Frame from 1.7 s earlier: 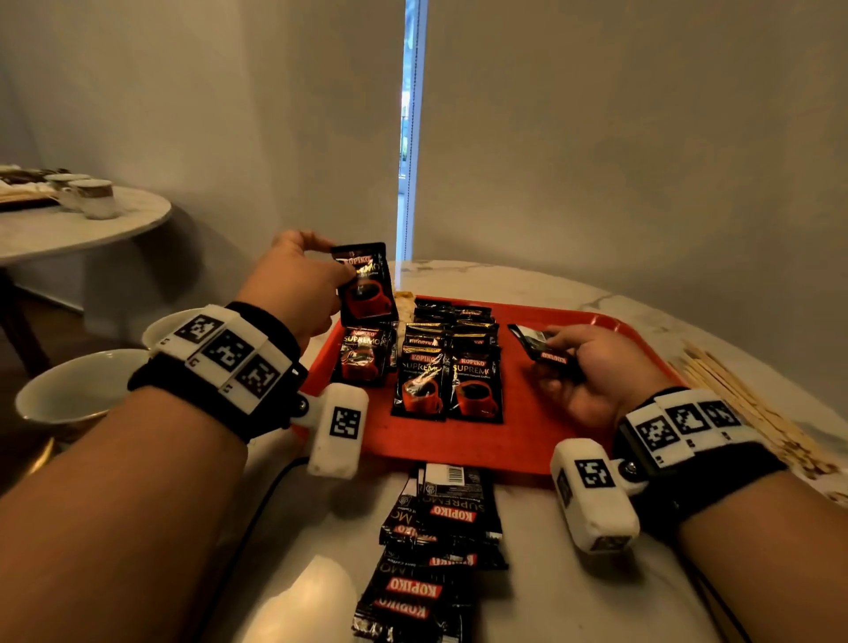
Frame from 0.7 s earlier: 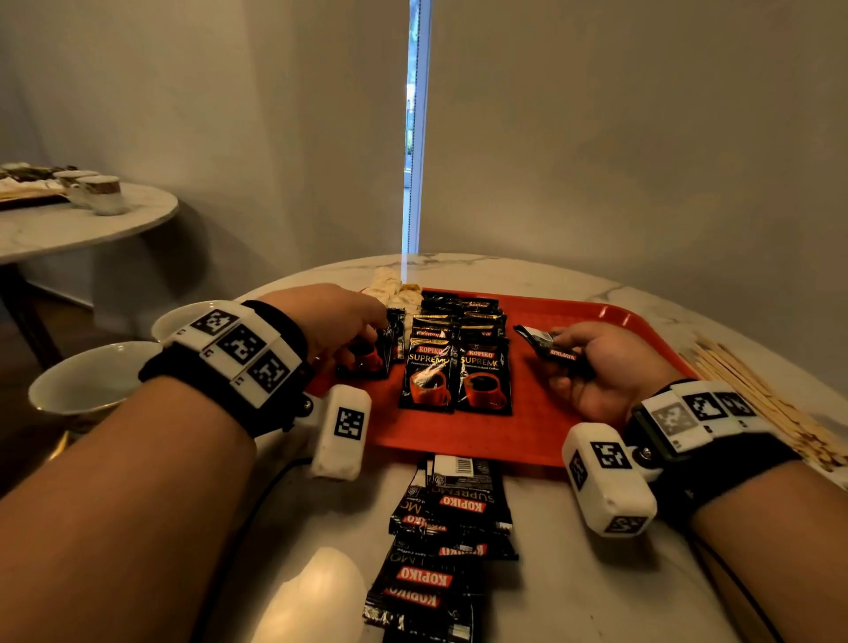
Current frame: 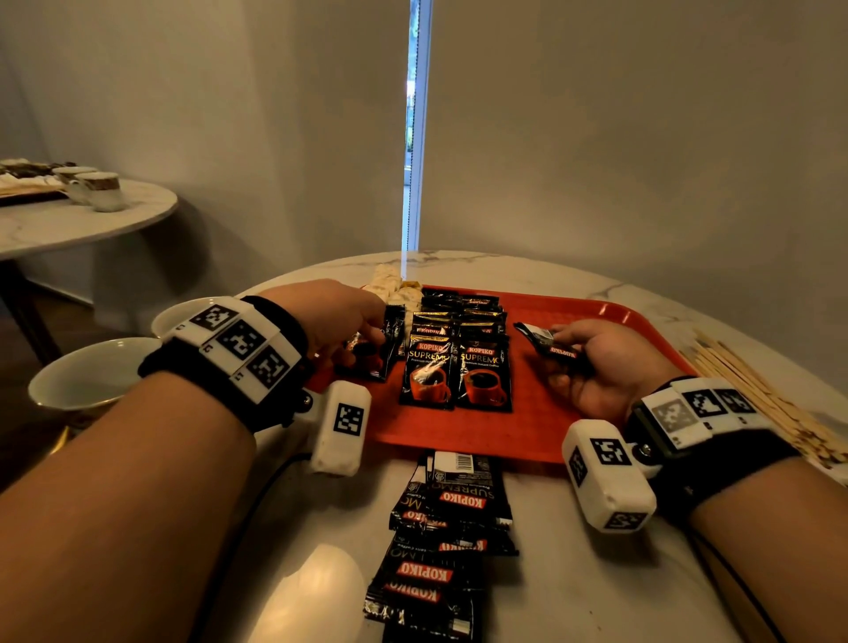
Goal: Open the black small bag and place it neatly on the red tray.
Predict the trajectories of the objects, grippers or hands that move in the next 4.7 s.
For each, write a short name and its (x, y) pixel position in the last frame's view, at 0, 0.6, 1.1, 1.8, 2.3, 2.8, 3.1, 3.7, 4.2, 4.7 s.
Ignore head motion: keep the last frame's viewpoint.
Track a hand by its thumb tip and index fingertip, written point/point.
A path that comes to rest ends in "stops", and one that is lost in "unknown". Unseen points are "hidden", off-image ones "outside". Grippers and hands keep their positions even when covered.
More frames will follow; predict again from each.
black Kopiko coffee sachet: hidden hidden hidden (499, 331) (497, 305) (393, 262) (373, 297) (366, 347) stops
black Kopiko coffee sachet: (551, 347) (551, 347) (549, 337) (516, 344) (524, 338) (551, 332) (556, 341) stops
left hand: (379, 319)/(381, 340) (375, 320)/(372, 337) (387, 277)/(393, 276) (488, 353)/(508, 317) (466, 302)/(487, 289) (375, 244)/(370, 231) (345, 282)/(365, 274) (352, 312)/(371, 314) (369, 325)/(357, 333) (371, 322)/(365, 328)
right hand: (554, 341)/(550, 330) (554, 336)/(543, 337) (555, 335)/(547, 318) (486, 302)/(472, 302) (506, 301)/(489, 295) (548, 322)/(540, 307) (552, 334)/(549, 318) stops

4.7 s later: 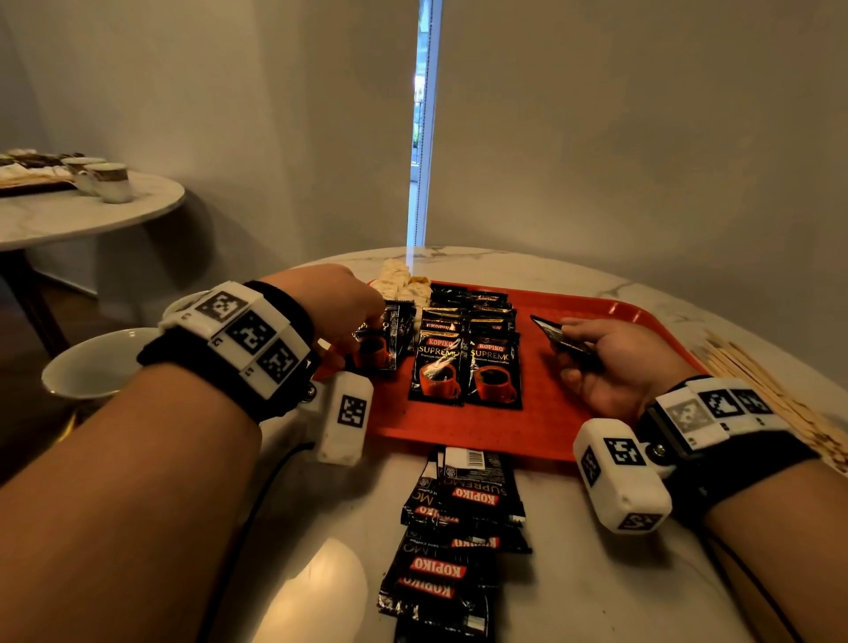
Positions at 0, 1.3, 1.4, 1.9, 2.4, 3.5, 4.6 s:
black Kopiko coffee sachet: (566, 341) (566, 341) (565, 341) (538, 316) (486, 287) (385, 311) (373, 344)
left hand: (382, 317)/(375, 322) (389, 323)/(393, 340) (387, 319)/(391, 336) (419, 279)/(434, 268) (473, 280)/(477, 278) (363, 277)/(378, 274) (393, 309)/(384, 330)
right hand: (561, 330)/(556, 318) (561, 331)/(555, 318) (564, 332)/(555, 318) (546, 316)/(547, 302) (507, 300)/(500, 305) (565, 306)/(556, 317) (559, 306)/(547, 324)

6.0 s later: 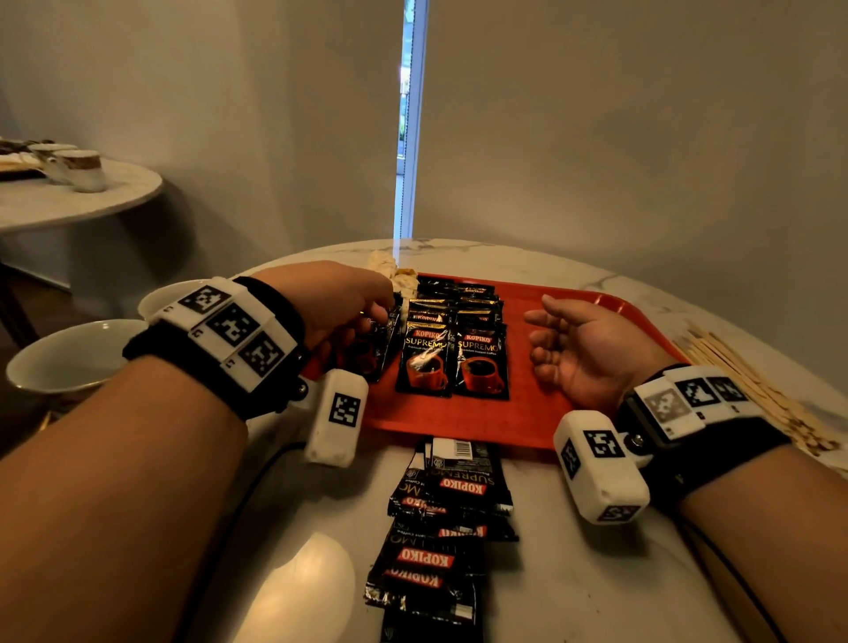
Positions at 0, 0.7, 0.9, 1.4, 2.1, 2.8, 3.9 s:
stack of black Kopiko sachets: (441, 528) (441, 528) (441, 528) (424, 579) (448, 497) (504, 218) (481, 301)
left hand: (392, 303)/(387, 321) (377, 254)/(371, 259) (364, 242)/(350, 244) (372, 249)/(358, 252) (375, 246)/(362, 250) (424, 195)/(464, 268) (496, 246)/(531, 263)
right hand: (537, 298)/(525, 318) (529, 279)/(519, 297) (435, 341)/(420, 327) outside/(331, 540) (450, 526)/(375, 498) (528, 249)/(482, 120) (531, 326)/(517, 263)

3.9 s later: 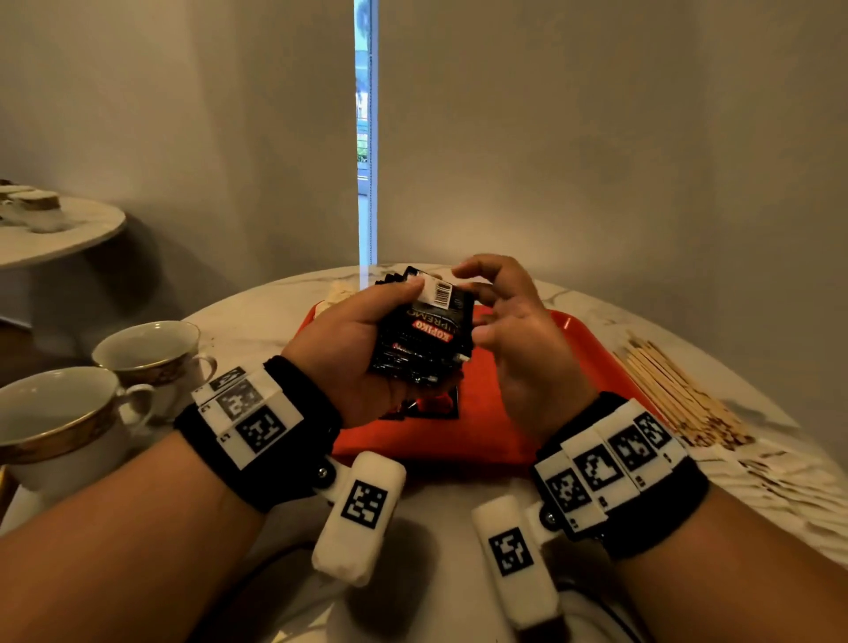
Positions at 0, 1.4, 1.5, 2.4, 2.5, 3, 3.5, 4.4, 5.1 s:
stack of black Kopiko sachets: (425, 327) (417, 324) (415, 325) (497, 344) (494, 345) (492, 346) (492, 347) (492, 346) (458, 329)
black Kopiko coffee sachet: hidden (420, 253) (418, 255) (318, 308) (314, 324) (306, 365) (306, 375) (309, 380) (299, 401)
left hand: (423, 283)/(460, 294) (418, 306)/(436, 298) (418, 298)/(431, 294) (307, 310)/(330, 293) (310, 305)/(327, 294) (294, 346)/(317, 336) (296, 347)/(314, 339) (326, 347)/(330, 358) (400, 316)/(416, 283)
right hand: (459, 352)/(443, 297) (444, 298)/(422, 289) (421, 326)/(424, 290) (494, 341)/(488, 337) (491, 342)/(489, 339) (488, 344)/(488, 337) (485, 345)/(486, 337) (486, 344)/(485, 335) (459, 315)/(444, 299)

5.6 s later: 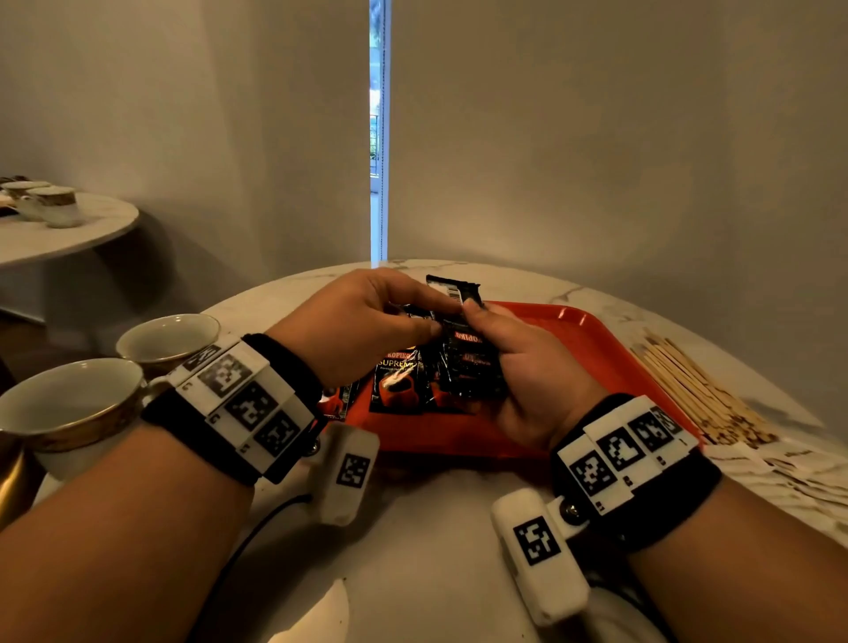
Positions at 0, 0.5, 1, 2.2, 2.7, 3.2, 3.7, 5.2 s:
stack of black Kopiko sachets: (464, 341) (481, 333) (514, 345) (513, 347) (512, 347) (512, 347) (512, 348) (480, 363)
black Kopiko coffee sachet: hidden (429, 270) (383, 351) (393, 378) (391, 381) stops
left hand: (436, 324)/(467, 308) (406, 272)/(421, 268) (372, 344)/(396, 311) (380, 358)/(403, 331) (392, 356)/(394, 355) (377, 366)/(397, 350) (375, 363)/(378, 353) (457, 333)/(464, 325)
right hand: (463, 303)/(440, 307) (483, 304)/(460, 311) (515, 321)/(499, 328) (512, 322)/(496, 330) (512, 322)/(495, 329) (512, 323)/(495, 331) (511, 323)/(495, 331) (501, 288)/(438, 328)

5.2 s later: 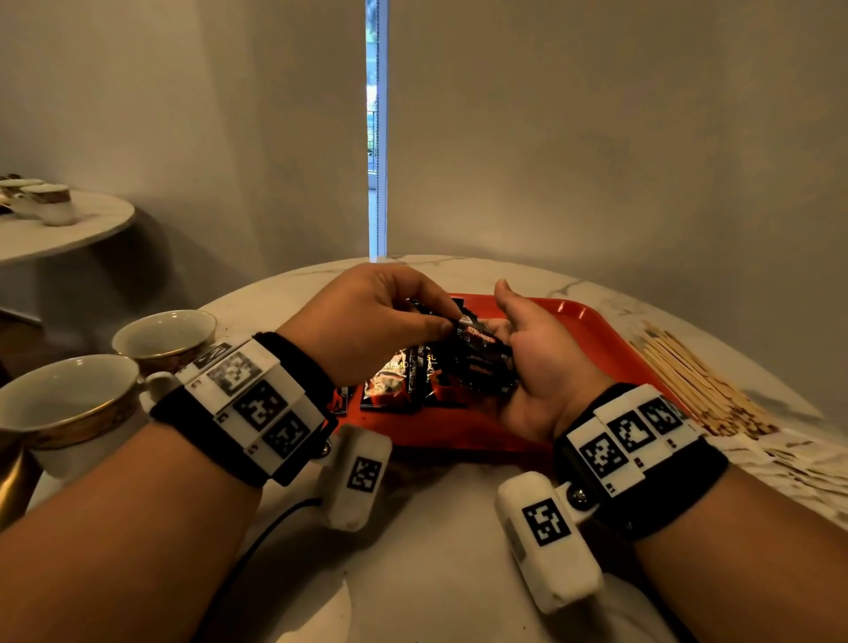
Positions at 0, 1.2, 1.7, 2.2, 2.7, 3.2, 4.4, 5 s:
stack of black Kopiko sachets: (480, 355) (474, 348) (449, 321) (391, 263) (400, 270) (403, 275) (470, 327) (466, 330)
black Kopiko coffee sachet: hidden (448, 283) (471, 281) (462, 365) (453, 377) (449, 382) (453, 390) (453, 390)
left hand: (456, 325)/(464, 317) (445, 287)/(433, 303) (431, 310)/(423, 307) (373, 251)/(367, 257) (378, 264)/(377, 264) (381, 267)/(377, 268) (446, 300)/(414, 283) (431, 331)/(459, 308)
right hand: (500, 280)/(438, 322) (466, 321)/(452, 286) (496, 275)/(474, 279) (471, 365)/(474, 336) (464, 372)/(476, 356) (459, 371)/(476, 360) (461, 308)/(451, 282) (470, 280)/(446, 299)

